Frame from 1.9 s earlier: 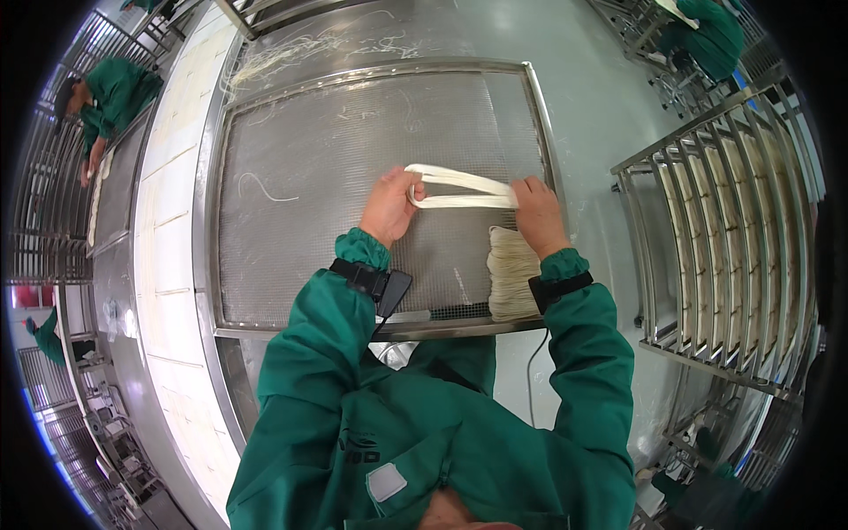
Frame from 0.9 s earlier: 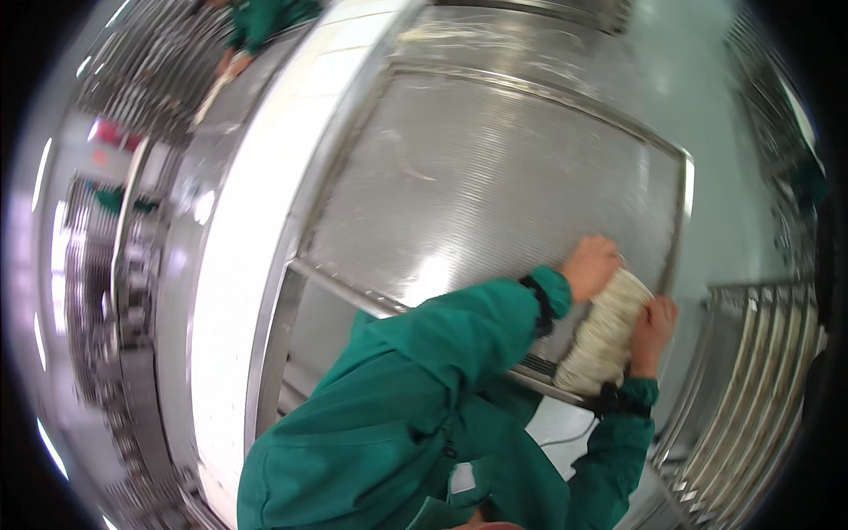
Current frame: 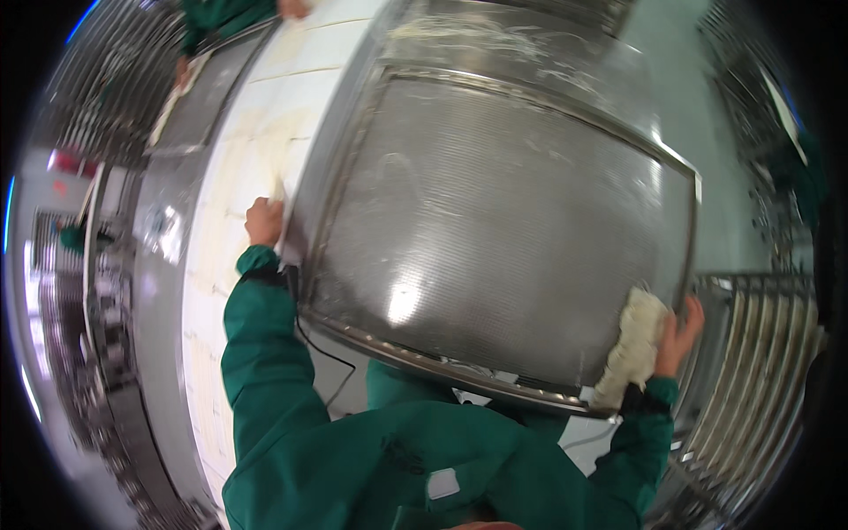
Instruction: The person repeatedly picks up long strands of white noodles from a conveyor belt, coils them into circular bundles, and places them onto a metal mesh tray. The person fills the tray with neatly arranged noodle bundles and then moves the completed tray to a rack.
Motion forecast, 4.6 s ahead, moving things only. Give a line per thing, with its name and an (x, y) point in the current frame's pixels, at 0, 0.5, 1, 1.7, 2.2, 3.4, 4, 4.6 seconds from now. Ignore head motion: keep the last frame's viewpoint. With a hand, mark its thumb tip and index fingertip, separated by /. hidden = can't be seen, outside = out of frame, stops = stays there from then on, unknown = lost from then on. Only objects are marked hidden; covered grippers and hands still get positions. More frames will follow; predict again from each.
white noodle bundle: (276, 189) (626, 222) (647, 261) (656, 273) stops
white noodle bundle: hidden hidden hidden hidden (287, 121) (632, 197) (679, 243) (658, 232)
left hand: (278, 202)/(272, 206) (604, 211)/(608, 206) (633, 242)/(634, 238) (636, 250)/(640, 245) (302, 159)/(270, 145) (606, 165)/(606, 166) (681, 235)/(682, 236) (607, 206)/(606, 197)
right hand: (671, 313)/(687, 296) (590, 233)/(610, 198) (663, 283)/(665, 263) (670, 284)/(671, 281) (683, 292)/(690, 282) (663, 227)/(664, 214) (685, 263)/(689, 248) (678, 245)/(687, 224)

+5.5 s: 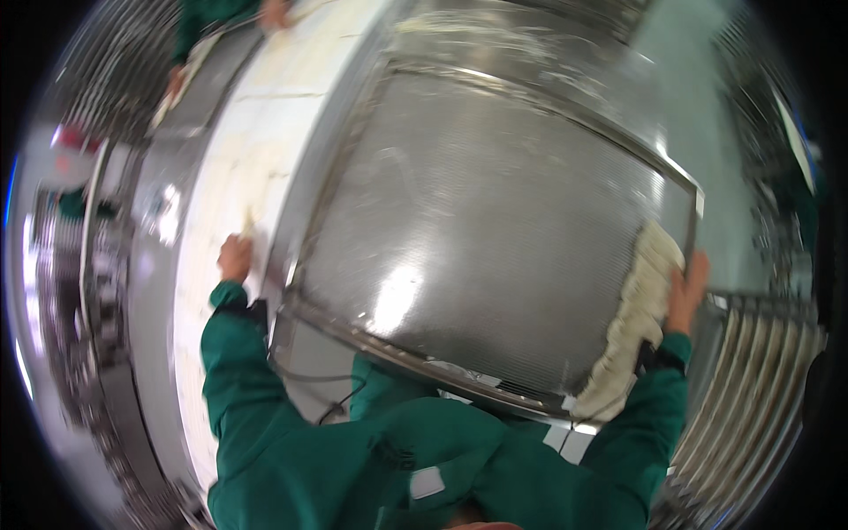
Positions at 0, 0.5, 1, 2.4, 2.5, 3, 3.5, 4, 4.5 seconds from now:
white noodle bundle: (248, 219) (600, 176) (636, 193) (665, 214) stops
white noodle bundle: hidden hidden hidden hidden hidden (234, 298) (280, 295) (518, 349) (555, 392)
left hand: (247, 238)/(244, 245) (597, 167)/(601, 163) (627, 163)/(626, 164) (481, 223)/(482, 213) (382, 261)/(380, 250) (236, 339)/(209, 330) (310, 309)/(316, 301) (486, 333)/(487, 330) (552, 400)/(559, 389)
right hand: (676, 268)/(695, 251) (569, 200)/(613, 147) (672, 222)/(671, 212) (667, 220)/(683, 202) (655, 229)/(670, 204) (564, 309)/(582, 278) (482, 364)/(514, 319) (562, 370)/(564, 354) (581, 399)/(590, 383)

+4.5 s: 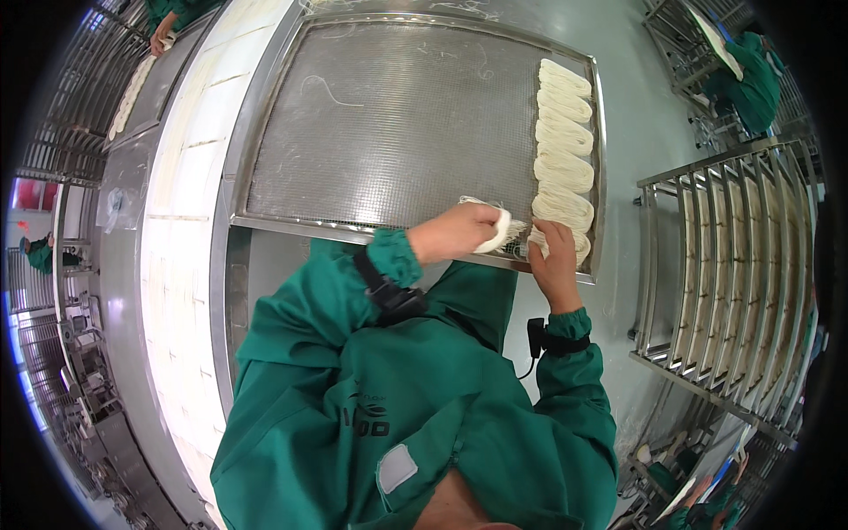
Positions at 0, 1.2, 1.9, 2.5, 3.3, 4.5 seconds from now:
white noodle bundle: hidden (202, 169) (426, 142) (500, 181) (490, 184) (490, 184)
left hand: (497, 236)/(504, 230) (203, 206)/(189, 211) (414, 137)/(420, 133) (502, 191)/(505, 185) (341, 131)/(340, 128) (418, 103)/(422, 100)
right hand: (534, 245)/(535, 222) (538, 247)/(538, 233) (444, 168)/(445, 132) (535, 206)/(532, 187) (550, 209)/(550, 198) (487, 148)/(483, 122)

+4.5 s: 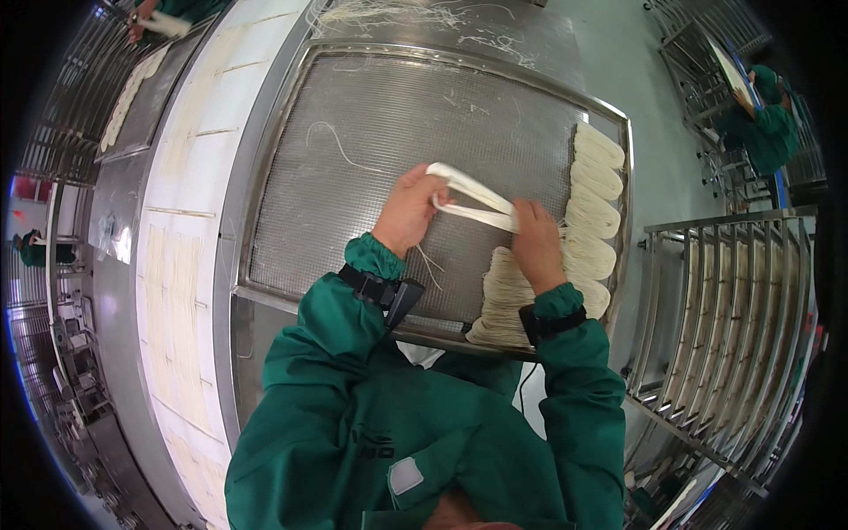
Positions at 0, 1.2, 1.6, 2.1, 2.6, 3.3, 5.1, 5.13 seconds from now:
white noodle bundle: (473, 199) (525, 238) stops
white noodle bundle: hidden hidden (229, 95) (349, 60) (498, 169) (539, 198) (530, 194) (530, 194)
left hand: (446, 181)/(450, 177) (406, 161)/(407, 152) (228, 129)/(208, 133) (380, 66)/(386, 70) (457, 148)/(458, 146) (525, 177)/(530, 167) (460, 103)/(463, 103) (460, 109)/(462, 109)
right hand: (512, 227)/(511, 199) (575, 258)/(577, 248) (574, 246)/(574, 238) (491, 168)/(509, 119) (543, 197)/(539, 178) (563, 210)/(560, 203) (540, 152)/(534, 134) (546, 156)/(540, 140)

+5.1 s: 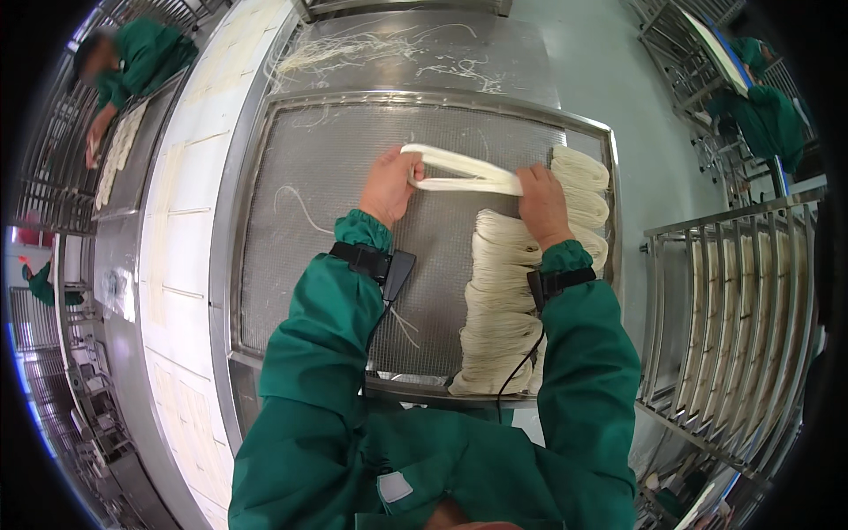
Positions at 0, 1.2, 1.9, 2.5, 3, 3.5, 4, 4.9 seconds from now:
white noodle bundle: (464, 170) (511, 196) stops
white noodle bundle: hidden hidden (193, 204) (419, 101) (493, 145) (517, 162) (511, 153) (511, 153)
left hand: (418, 158)/(421, 157) (406, 186)/(403, 179) (204, 237)/(203, 238) (404, 92)/(414, 84) (473, 134)/(475, 133) (505, 140)/(507, 127) (327, 173)/(323, 168) (250, 103)/(256, 103)
right hand: (521, 190)/(513, 174) (572, 208)/(572, 200) (530, 207)/(529, 201) (427, 142)/(440, 105) (535, 164)/(529, 147) (543, 165)/(542, 164) (573, 171)/(574, 165) (500, 199)/(495, 187)

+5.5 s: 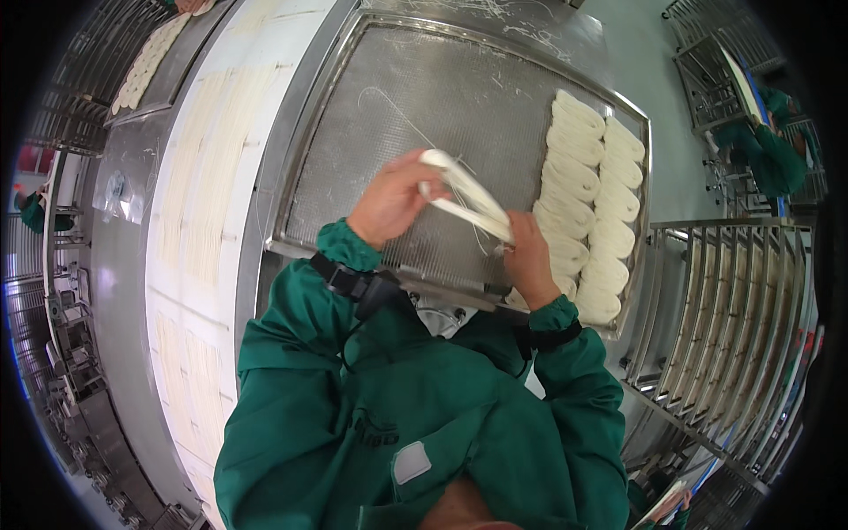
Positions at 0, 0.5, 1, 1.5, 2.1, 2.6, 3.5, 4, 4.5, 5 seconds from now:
white noodle bundle: (466, 196) (479, 272) stops
white noodle bundle: hidden hidden hidden hidden (242, 121) (454, 182) (507, 232) (490, 229) stops
white noodle bundle: hidden hidden hidden hidden hidden hidden hidden (217, 192) (259, 67) (354, 54)
left hand: (436, 174)/(445, 169) (460, 277)/(464, 264) (458, 249)/(468, 233) (335, 225)/(327, 207) (256, 157)/(247, 159) (452, 180)/(464, 171) (505, 227)/(510, 220) (379, 178)/(373, 162) (265, 97)/(247, 105) (411, 76)/(420, 71)
right hand: (506, 241)/(504, 212) (506, 280)/(508, 258) (499, 283)/(498, 275) (504, 301)/(493, 264) (483, 300)/(496, 239) (440, 212)/(466, 155) (530, 246)/(529, 237) (543, 245)/(542, 235) (538, 234)/(536, 228) (466, 138)/(490, 86)

